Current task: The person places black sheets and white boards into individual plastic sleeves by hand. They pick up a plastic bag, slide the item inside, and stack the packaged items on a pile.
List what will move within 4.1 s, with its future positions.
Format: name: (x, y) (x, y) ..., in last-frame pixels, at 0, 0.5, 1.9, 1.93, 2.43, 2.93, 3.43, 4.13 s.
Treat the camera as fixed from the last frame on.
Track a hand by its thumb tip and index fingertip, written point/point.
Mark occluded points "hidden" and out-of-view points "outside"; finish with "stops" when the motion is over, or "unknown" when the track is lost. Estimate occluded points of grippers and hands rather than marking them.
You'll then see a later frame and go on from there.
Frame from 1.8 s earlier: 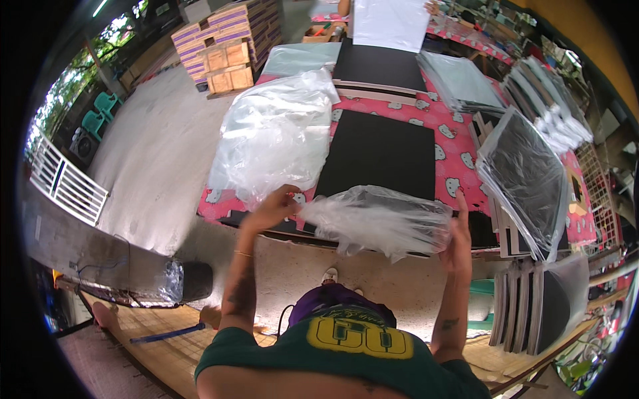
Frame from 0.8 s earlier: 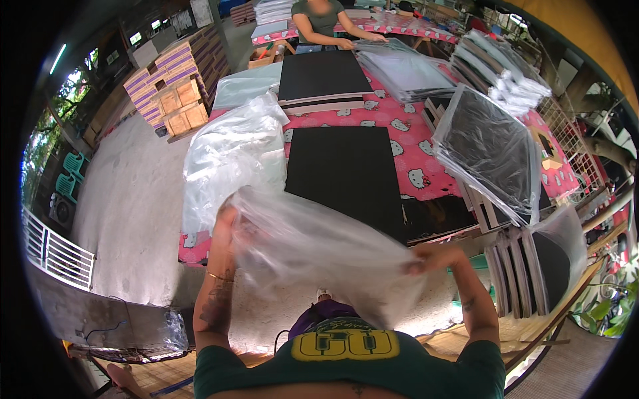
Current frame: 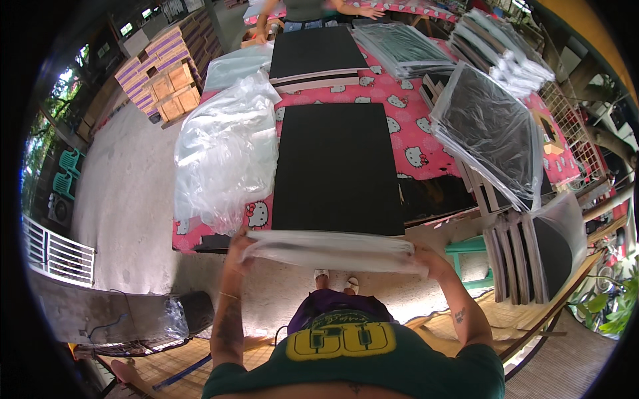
clear plastic sleeve: (334, 249) (342, 240) (470, 99) (478, 104) (491, 126) (490, 132) stops
black and white board: (336, 167) (338, 164) (470, 99) (479, 105) (491, 127) (490, 134) stops
clear plastic sleeve: (226, 165) (226, 165) (226, 165) (226, 165) (226, 165) (226, 165) (234, 149) (311, 154)
left hand: (251, 236)/(255, 228) (273, 238)/(272, 230) (402, 102)/(404, 102) (417, 103)/(419, 105) (431, 117)/(433, 124) (212, 158)/(197, 148) (235, 107)/(238, 111) (269, 111)/(258, 110)
right hand: (407, 260)/(398, 251) (406, 239)/(412, 221) (510, 163)/(516, 165) (520, 166)/(525, 169) (532, 188)/(541, 189) (382, 174)/(385, 158) (337, 116)/(333, 110) (388, 192)/(346, 182)

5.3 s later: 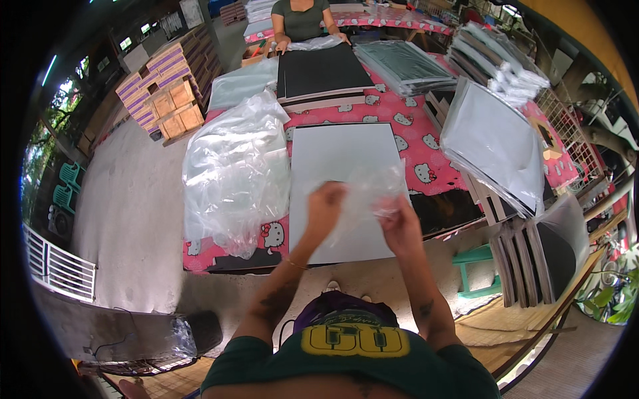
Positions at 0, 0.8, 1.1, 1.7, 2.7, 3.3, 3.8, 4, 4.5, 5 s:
clear plastic sleeve: (361, 204) (369, 199) (393, 233) (340, 243) (352, 269) (348, 246) (340, 95) (351, 96) (492, 112) (491, 138)
black and white board: (347, 188) (347, 188) (347, 188) (347, 188) (347, 193) (348, 220) (343, 103) (352, 99) (490, 114) (493, 140)
left hand: (344, 190)/(344, 189) (322, 193)/(318, 187) (312, 252)/(311, 243) (258, 188)/(286, 193) (291, 269)/(288, 253) (197, 210)/(224, 190) (271, 171)/(276, 169) (297, 162)/(294, 163) (425, 123)/(423, 129) (443, 143)/(444, 146)
right hand: (415, 199)/(404, 204) (433, 212)/(440, 211) (470, 201)/(456, 196) (418, 261)/(418, 261) (415, 260)/(418, 240) (515, 219)/(501, 192) (413, 173)/(408, 168) (409, 170)/(416, 162) (530, 171)/(532, 168) (487, 184)/(496, 165)

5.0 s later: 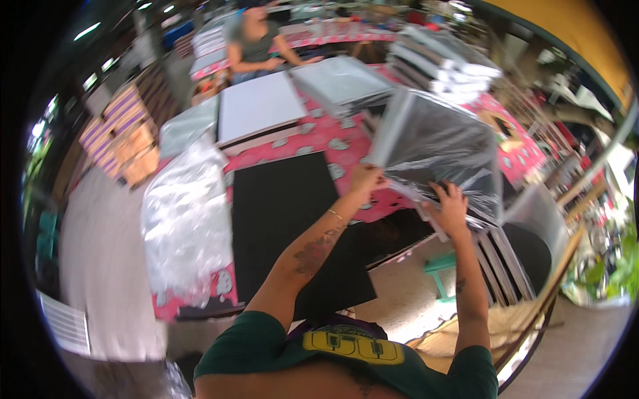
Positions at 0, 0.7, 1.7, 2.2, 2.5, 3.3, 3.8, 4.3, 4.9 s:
clear plastic sleeve: (188, 227) (221, 246) (269, 231) (273, 263) (307, 202) (310, 286) (306, 321) (309, 312) (246, 206)
black and white board: (295, 231) (295, 231) (295, 231) (295, 231) (295, 231) (295, 231) (295, 231) (294, 238) (260, 214)
left hand: (382, 168)/(384, 170) (218, 231)/(214, 238) (239, 238)/(243, 241) (247, 257)/(246, 251) (231, 227)/(224, 225) (215, 290)/(232, 290) (239, 322)/(241, 310) (250, 323)/(242, 310) (126, 217)/(133, 198)
right hand: (438, 204)/(445, 182) (232, 254)/(231, 246) (289, 247)/(289, 239) (293, 282)/(285, 279) (375, 216)/(386, 206) (406, 269)/(375, 260) (383, 311)/(378, 304) (380, 305)/(379, 285) (425, 176)/(410, 154)

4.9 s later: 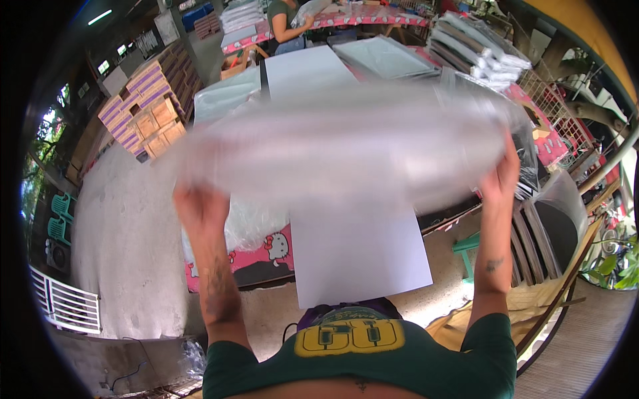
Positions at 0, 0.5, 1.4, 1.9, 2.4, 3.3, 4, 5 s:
clear plastic sleeve: (344, 150) (350, 85) (499, 122) (487, 131) stops
black and white board: (344, 165) (352, 90) (499, 123) (487, 133) stops
clear plastic sleeve: (240, 221) (240, 221) (240, 221) (240, 221) (273, 211) (355, 194) (413, 187) (415, 263)
black and white board: (359, 254) (359, 254) (359, 254) (350, 206) (346, 193) stops
left hand: (186, 163)/(198, 141) (291, 173)/(292, 166) (446, 123)/(447, 126) (266, 213)/(260, 201) (299, 209)/(291, 210) (292, 169)/(280, 163) (334, 192)/(327, 189) (317, 282)/(314, 278)
right hand: (504, 130)/(490, 112) (417, 157)/(415, 157) (534, 180)/(544, 174) (402, 284)/(387, 265) (327, 209)/(322, 209) (411, 190)/(401, 186) (456, 191)/(451, 173) (477, 191)/(448, 206)

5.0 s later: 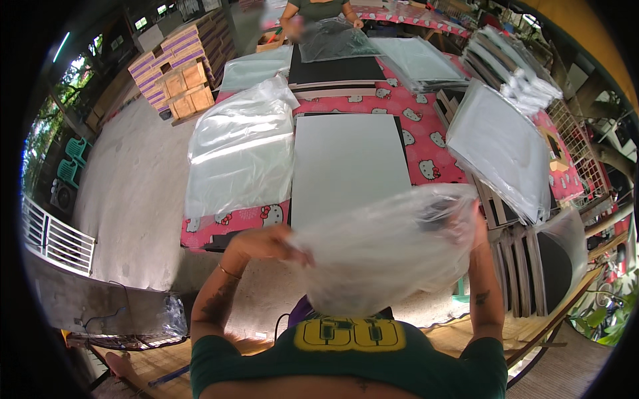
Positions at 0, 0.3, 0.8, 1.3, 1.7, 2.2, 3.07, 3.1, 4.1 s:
clear plastic sleeve: (384, 247) (367, 253) (356, 255) (346, 253) (353, 67) (345, 94) (503, 148) (501, 142) (499, 149)
black and white board: (349, 178) (349, 178) (352, 182) (349, 204) (354, 97) (346, 97) (504, 151) (502, 146) (499, 151)
clear plastic sleeve: (242, 152) (242, 152) (242, 152) (242, 152) (242, 152) (242, 152) (242, 152) (242, 152) (294, 180)
left hand: (297, 254)/(296, 251) (293, 259)/(297, 252) (291, 252)/(289, 239) (254, 239)/(256, 227) (236, 81)/(244, 70) (287, 165)/(288, 167) (359, 151)/(360, 147) (330, 156)/(330, 152) (279, 171)/(281, 177)
right hand: (477, 202)/(445, 210) (447, 231)/(419, 234) (421, 253)/(422, 237) (447, 246)/(440, 229) (480, 95)/(473, 84) (406, 180)/(407, 178) (545, 200)/(553, 204) (545, 198)/(555, 203) (350, 183)/(344, 179)

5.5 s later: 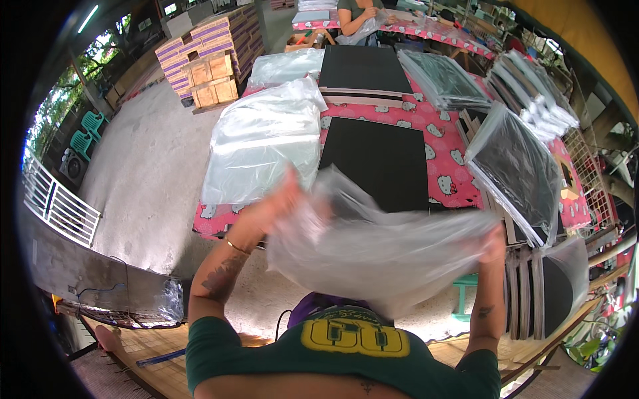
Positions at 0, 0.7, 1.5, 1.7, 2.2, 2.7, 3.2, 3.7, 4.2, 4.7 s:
clear plastic sleeve: (374, 249) (357, 247) (366, 257) (373, 248) (393, 71) (392, 91) (530, 160) (520, 156) (508, 161) (508, 161)
black and white board: (374, 180) (374, 180) (375, 186) (377, 192) (388, 106) (392, 95) (527, 163) (519, 159) (508, 163) (508, 163)
clear plastic sleeve: (264, 145) (264, 145) (264, 145) (264, 145) (264, 145) (264, 145) (264, 145) (264, 145) (287, 164) (337, 200)
left hand: (299, 196)/(325, 213) (293, 206)/(308, 206) (303, 246)/(301, 229) (300, 241)/(304, 227) (284, 83)/(288, 74) (326, 161)/(322, 157) (471, 150)/(470, 153) (280, 183)/(274, 181) (319, 171)/(316, 166) (294, 156)/(300, 162)
right hand: (482, 225)/(463, 220) (439, 268)/(427, 264) (424, 266)/(432, 250) (440, 259)/(444, 247) (491, 120)/(485, 115) (439, 186)/(443, 184) (548, 229)/(550, 228) (521, 212)/(530, 210) (329, 177)/(323, 172) (390, 203)/(379, 194)

